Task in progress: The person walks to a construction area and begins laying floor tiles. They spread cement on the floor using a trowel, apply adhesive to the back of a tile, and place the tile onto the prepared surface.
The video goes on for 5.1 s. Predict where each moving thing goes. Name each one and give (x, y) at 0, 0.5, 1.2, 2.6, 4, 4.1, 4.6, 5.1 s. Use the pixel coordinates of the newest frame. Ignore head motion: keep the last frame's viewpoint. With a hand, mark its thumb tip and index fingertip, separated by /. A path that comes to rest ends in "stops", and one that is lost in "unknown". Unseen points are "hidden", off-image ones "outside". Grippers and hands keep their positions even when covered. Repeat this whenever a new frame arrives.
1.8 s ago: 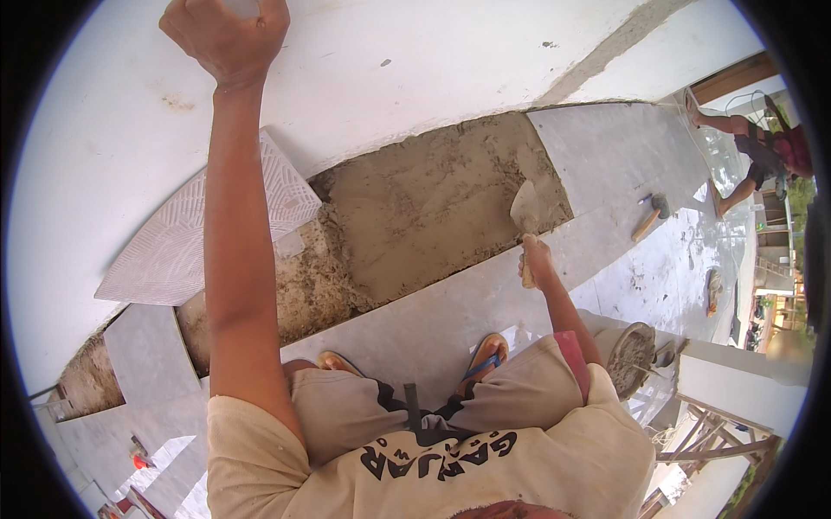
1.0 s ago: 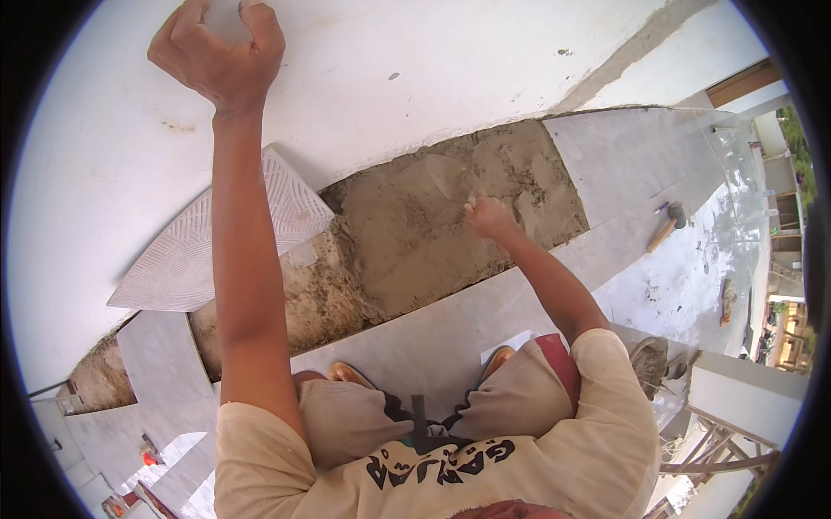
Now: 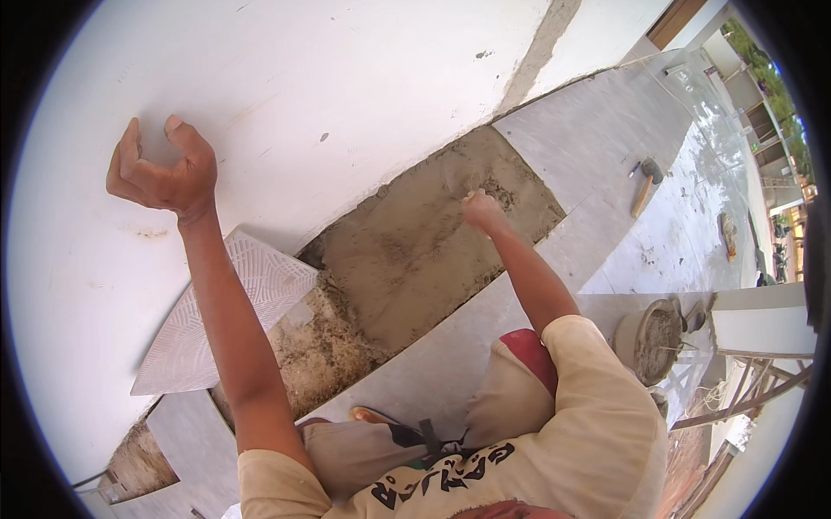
pointed trowel with wooden handle: (473, 201) (484, 212) (512, 218) (495, 228) (494, 192) (499, 188) (503, 170) (457, 181)
left hand: (170, 118)/(142, 118) (158, 126)/(131, 128) (165, 114)/(137, 124) (157, 119)/(131, 129) (151, 126)/(124, 135) (155, 125)/(126, 133) (164, 119)/(132, 124) (166, 116)/(132, 122)
right hand: (467, 196)/(478, 198) (487, 228)/(491, 239) (517, 236)/(525, 243) (492, 231)/(483, 241) (489, 174)/(498, 183) (497, 174)/(500, 181) (498, 179)/(501, 186) (463, 190)/(467, 203)

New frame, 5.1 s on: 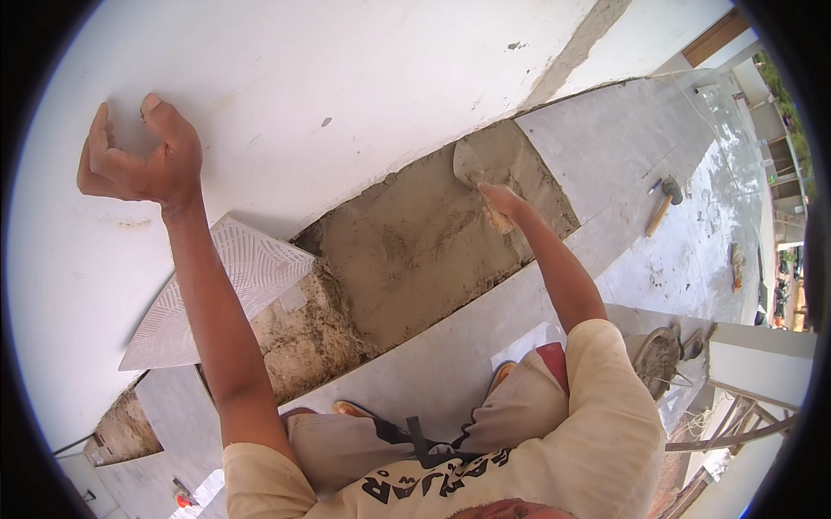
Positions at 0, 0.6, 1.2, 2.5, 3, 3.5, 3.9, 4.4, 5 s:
pointed trowel with wooden handle: (475, 175) (366, 251) (374, 267) (527, 220) (492, 271) (473, 269) (484, 264) (484, 269) (556, 301)
left hand: (149, 95)/(111, 105) (162, 84)/(125, 92) (166, 80)/(124, 76) unknown
right hand: (480, 186)/(483, 199) (377, 258)/(389, 269) (395, 273)/(409, 267) (536, 236)/(536, 249) (506, 298)/(508, 302) (495, 307)/(504, 300) (500, 299)/(508, 287) (503, 302)/(512, 292) (554, 353)/(565, 344)

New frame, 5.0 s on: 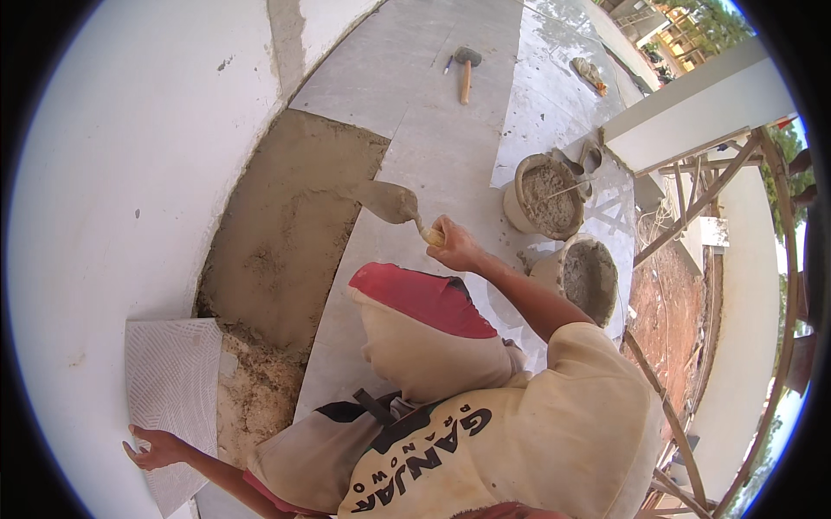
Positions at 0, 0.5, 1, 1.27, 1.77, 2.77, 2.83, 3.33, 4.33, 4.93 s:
pointed trowel with wooden handle: (399, 208) (577, 179) (612, 285) (616, 302) (654, 322) (403, 133) (364, 140) (159, 362) outside (247, 485)
white mortar bucket with wire handle: (578, 280) (578, 280) (578, 280) (578, 280) (577, 290) (391, 243) (377, 246) (259, 354) (298, 515) (298, 515)
left hand: (128, 424)/(124, 441) (137, 299)/(124, 298) (186, 250)/(175, 238) (216, 223)/(206, 204) (282, 224)/(271, 209) (284, 306)/(280, 299) (278, 328)/(276, 322) (246, 462)/(239, 445) outside outside
right hand: (431, 247)/(438, 234) (578, 226)/(586, 219) (618, 314)/(627, 305) (621, 329)/(630, 323) (650, 308)/(645, 313) (440, 170)/(453, 180) (401, 174)/(415, 180) (198, 366)/(208, 362) outside (258, 497)/(248, 475)

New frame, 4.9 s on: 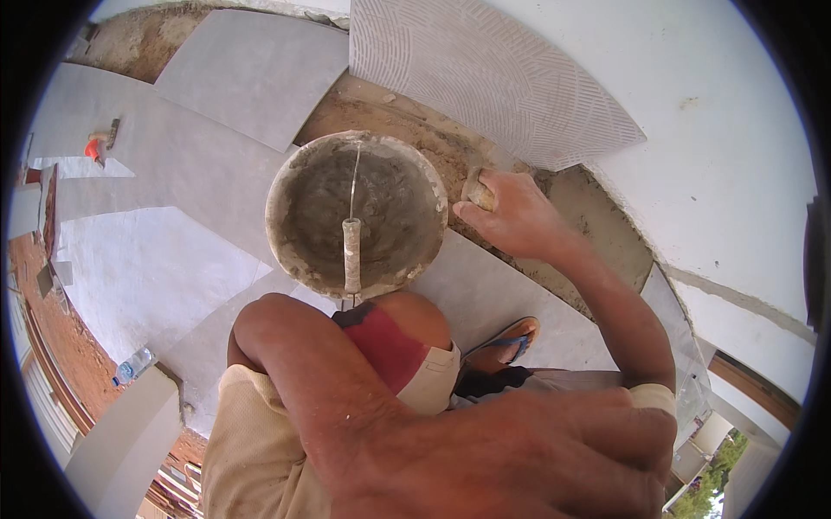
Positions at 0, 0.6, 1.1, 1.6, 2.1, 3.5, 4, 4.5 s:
pointed trowel with wooden handle: (478, 192) (478, 194) (413, 217) (402, 221) (393, 234) (579, 160) (563, 177) (578, 159)
white mortar bucket with wire handle: (357, 217) (360, 211) (363, 209) (374, 206) (380, 205) (348, 208) stops
left hand: outside (302, 192)/(272, 163) (251, 208)/(269, 222) (265, 199)/(279, 222) (273, 187)/(282, 216) (249, 195)/(267, 216) (249, 196)/(265, 219) unknown
right hand: (464, 205)/(483, 195) (478, 204)/(486, 175) (468, 210)/(465, 187) (436, 205)/(434, 199) (426, 233)/(428, 222) (594, 197)/(601, 195) (577, 209)/(586, 195) (593, 199)/(602, 190)

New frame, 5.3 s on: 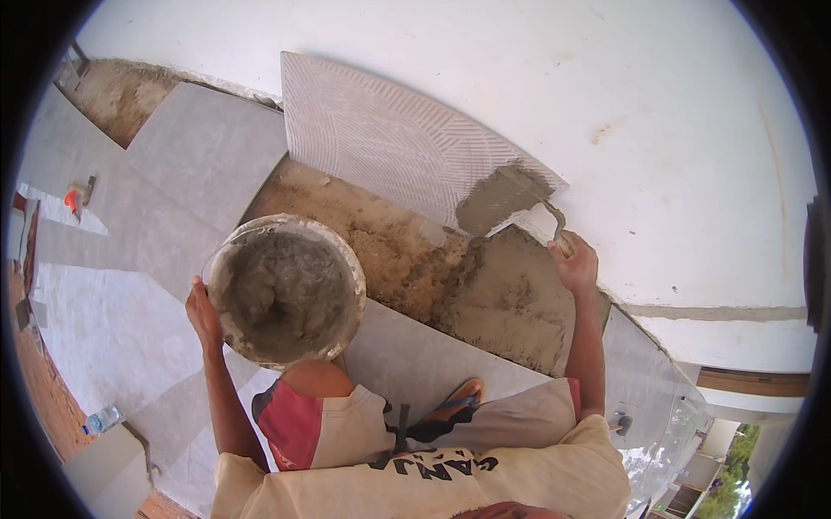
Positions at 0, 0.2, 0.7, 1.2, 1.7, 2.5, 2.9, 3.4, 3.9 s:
pointed trowel with wooden handle: (543, 201) (564, 188) (469, 229) (508, 186) (529, 167) (477, 199) (440, 213) (451, 138) (326, 276)
white mortar bucket with wire handle: (284, 291) (286, 291) (293, 289) (294, 290) (295, 288) (303, 289) (314, 281) (315, 277) (331, 281)
left hand: (194, 277)/(210, 300) (194, 277)/(210, 300) (194, 276)/(211, 296) (194, 278)/(212, 300) (195, 277)/(212, 300) (198, 275)/(214, 300) (202, 272)/(220, 295) (203, 272)/(220, 295) (214, 251)/(230, 275)
right hand: (554, 244)/(565, 235) (565, 241)/(578, 228) (490, 255)/(497, 240) (521, 210)/(533, 199) (548, 207)/(557, 197) (494, 232)/(506, 218) (458, 230)/(468, 218) (464, 175)/(475, 162) (380, 287)/(376, 259)

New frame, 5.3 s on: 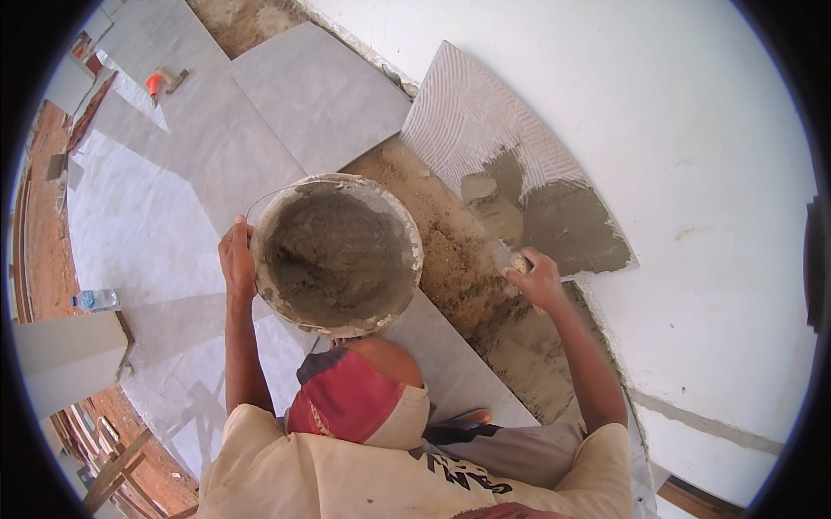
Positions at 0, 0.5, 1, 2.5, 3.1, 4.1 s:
pointed trowel with wooden handle: (497, 218) (509, 187) (488, 213) (526, 217) (468, 157) (487, 155)
white mortar bucket with wire handle: (336, 256) (300, 260) (305, 265) stops
left hand: (238, 217)/(256, 242) (196, 246)/(220, 259) (204, 315)/(194, 323) stops
right hand: (509, 270)/(521, 255) (508, 204)/(512, 211) (492, 241)/(503, 232) (532, 253)/(547, 238) (472, 177)/(490, 172) (492, 181)/(510, 178)

